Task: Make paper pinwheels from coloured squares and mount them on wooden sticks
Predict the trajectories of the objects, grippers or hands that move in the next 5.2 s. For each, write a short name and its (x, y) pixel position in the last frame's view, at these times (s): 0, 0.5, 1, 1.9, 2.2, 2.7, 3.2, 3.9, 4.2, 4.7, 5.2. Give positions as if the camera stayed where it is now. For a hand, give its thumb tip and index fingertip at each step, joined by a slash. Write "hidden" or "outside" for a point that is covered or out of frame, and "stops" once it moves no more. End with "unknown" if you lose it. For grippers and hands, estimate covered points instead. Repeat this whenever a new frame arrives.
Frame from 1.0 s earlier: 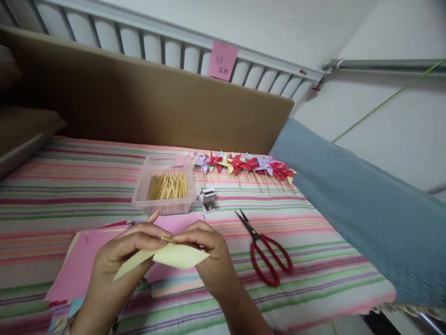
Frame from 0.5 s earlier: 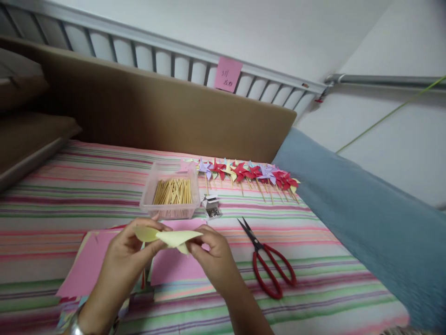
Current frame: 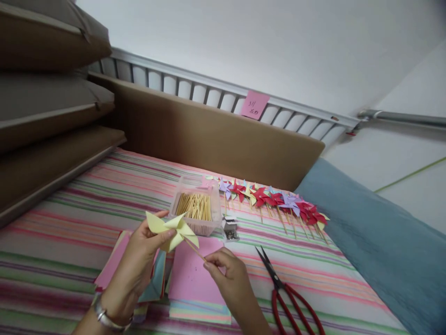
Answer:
yellow paper pinwheel on a wooden stick: (175, 230) (185, 219) (178, 221) (191, 209) (185, 210) (191, 207) (177, 214) (173, 215) (175, 215) (173, 215) (187, 208)
left hand: (178, 227)/(167, 212) (161, 217)/(153, 197) (150, 220)/(157, 213) (188, 242)/(194, 232) (160, 222)/(165, 215) (191, 246)/(198, 234) (172, 227)/(169, 222) (169, 225)/(169, 225) (171, 228)/(169, 225) (171, 227)/(170, 228) (180, 230)/(180, 228)
right hand: (207, 262)/(203, 266) (208, 261)/(209, 271) (205, 266)/(206, 275) (206, 261)/(207, 267) (201, 261)/(204, 268) (204, 260)/(206, 267) (194, 269)/(196, 275) (191, 272)/(193, 279) (194, 271)/(195, 277) (192, 273)/(194, 278) (197, 259)/(199, 266)

